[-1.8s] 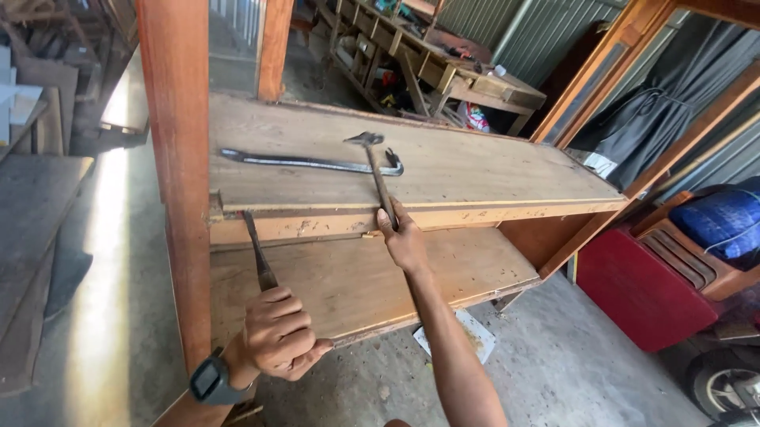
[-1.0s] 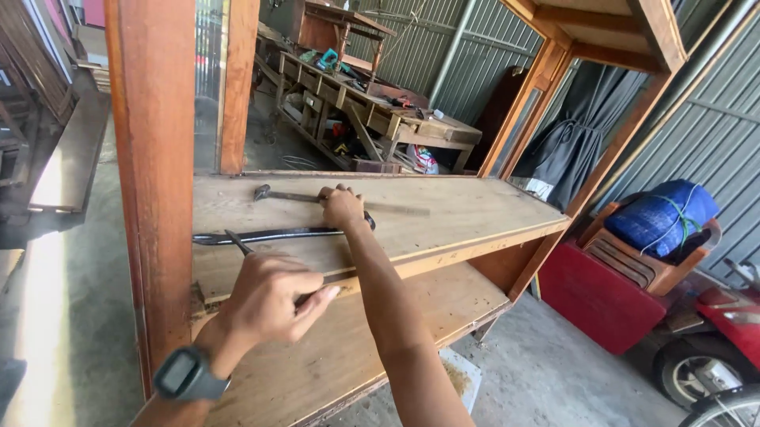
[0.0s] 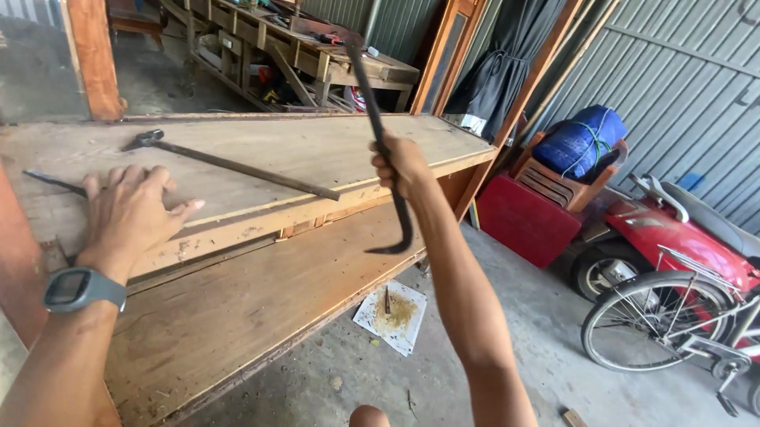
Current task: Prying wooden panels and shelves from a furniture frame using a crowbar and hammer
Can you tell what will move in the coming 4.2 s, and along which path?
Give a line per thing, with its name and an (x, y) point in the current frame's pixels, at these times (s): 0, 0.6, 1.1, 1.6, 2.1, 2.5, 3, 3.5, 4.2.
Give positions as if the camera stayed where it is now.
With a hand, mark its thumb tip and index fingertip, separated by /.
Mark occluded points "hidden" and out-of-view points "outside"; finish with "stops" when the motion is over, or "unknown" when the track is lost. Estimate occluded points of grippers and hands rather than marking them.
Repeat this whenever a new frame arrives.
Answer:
black crowbar: (382, 148) (342, 268) (271, 266) (219, 334) (187, 372) (338, 287) (361, 233) (306, 273) (302, 289)
wooden-handled chisel: (78, 190) (100, 198) stops
left hand: (199, 205)/(167, 194) (4, 149)/outside (23, 151)/outside (32, 149)/outside (43, 155)/outside (25, 155)/outside (24, 155)/outside (48, 155)/outside (42, 159)/(10, 152)
right hand: (380, 134)/(374, 151) (322, 265)/(299, 248) (269, 262)/(211, 239) (212, 309)/(191, 264) (201, 346)/(189, 304) (320, 273)/(299, 244) (351, 235)/(330, 217) (305, 250)/(292, 229) (305, 269)/(296, 240)

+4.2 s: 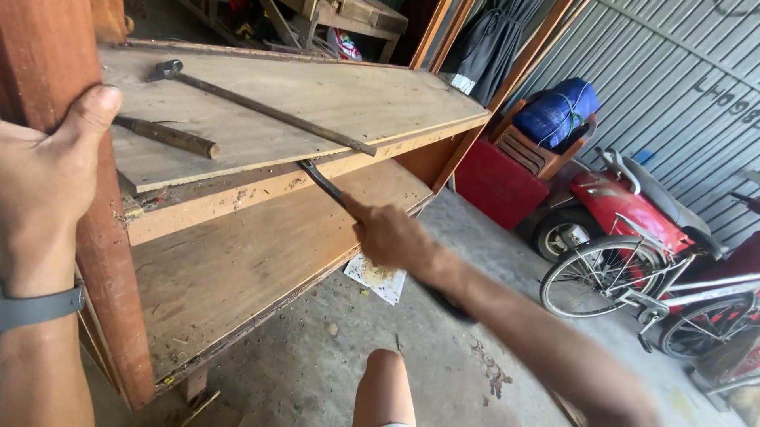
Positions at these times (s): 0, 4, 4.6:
black crowbar: (382, 241) (432, 224) (403, 199)
long plywood shelf panel: (309, 109) (355, 103) (355, 103)
left hand: (106, 82)/(64, 70) (206, 170)/(221, 130) (200, 162)/(210, 134)
right hand: (358, 222)/(343, 193) (426, 200)/(420, 184) (372, 191)/(356, 168)

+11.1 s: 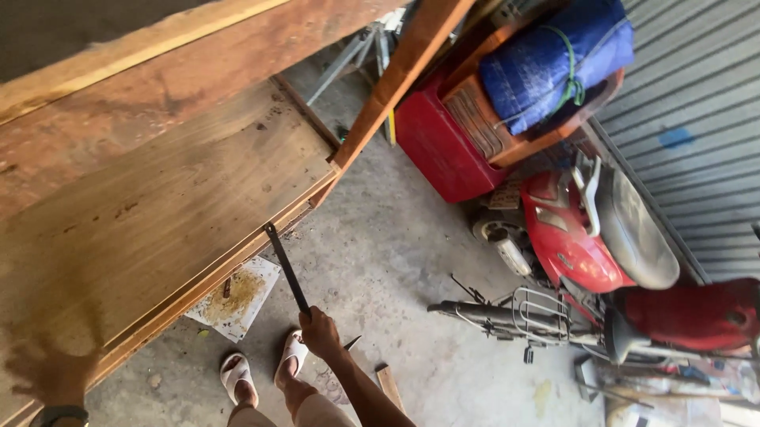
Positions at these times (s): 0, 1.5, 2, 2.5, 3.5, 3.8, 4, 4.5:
black crowbar: (302, 302) (235, 376) (220, 397) (289, 363) (237, 330) (227, 325) (238, 302) (248, 321)
long plywood shelf panel: (125, 243) (43, 274) (89, 247) (97, 255) (112, 232) (99, 234) (113, 215) (111, 225)
left hand: (107, 333)/(29, 333) outside unknown
right hand: (303, 314)/(303, 322) (226, 381)/(240, 378) (213, 402)/(218, 407) (286, 364)/(285, 369) (232, 336)/(231, 343) (236, 288)/(221, 298) (247, 271)/(238, 281) (235, 302)/(245, 305)

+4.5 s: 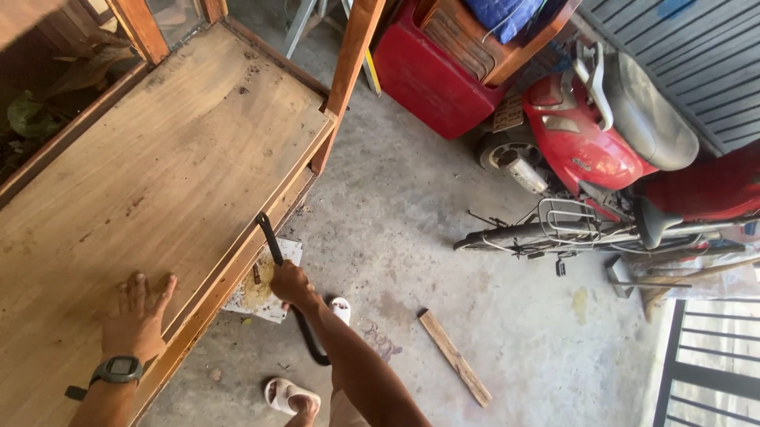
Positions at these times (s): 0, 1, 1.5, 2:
black crowbar: (291, 291) (342, 233) (347, 231) (341, 265)
long plywood shelf panel: (131, 225) (82, 310) (92, 351) (150, 296)
left hand: (153, 336)/(171, 277) (157, 392)/(125, 417) (100, 387)/(107, 400) (104, 409)/(102, 390)
right hand: (274, 276)/(284, 276) (315, 240)/(322, 230) (324, 237)/(338, 232) (322, 258)/(327, 258)

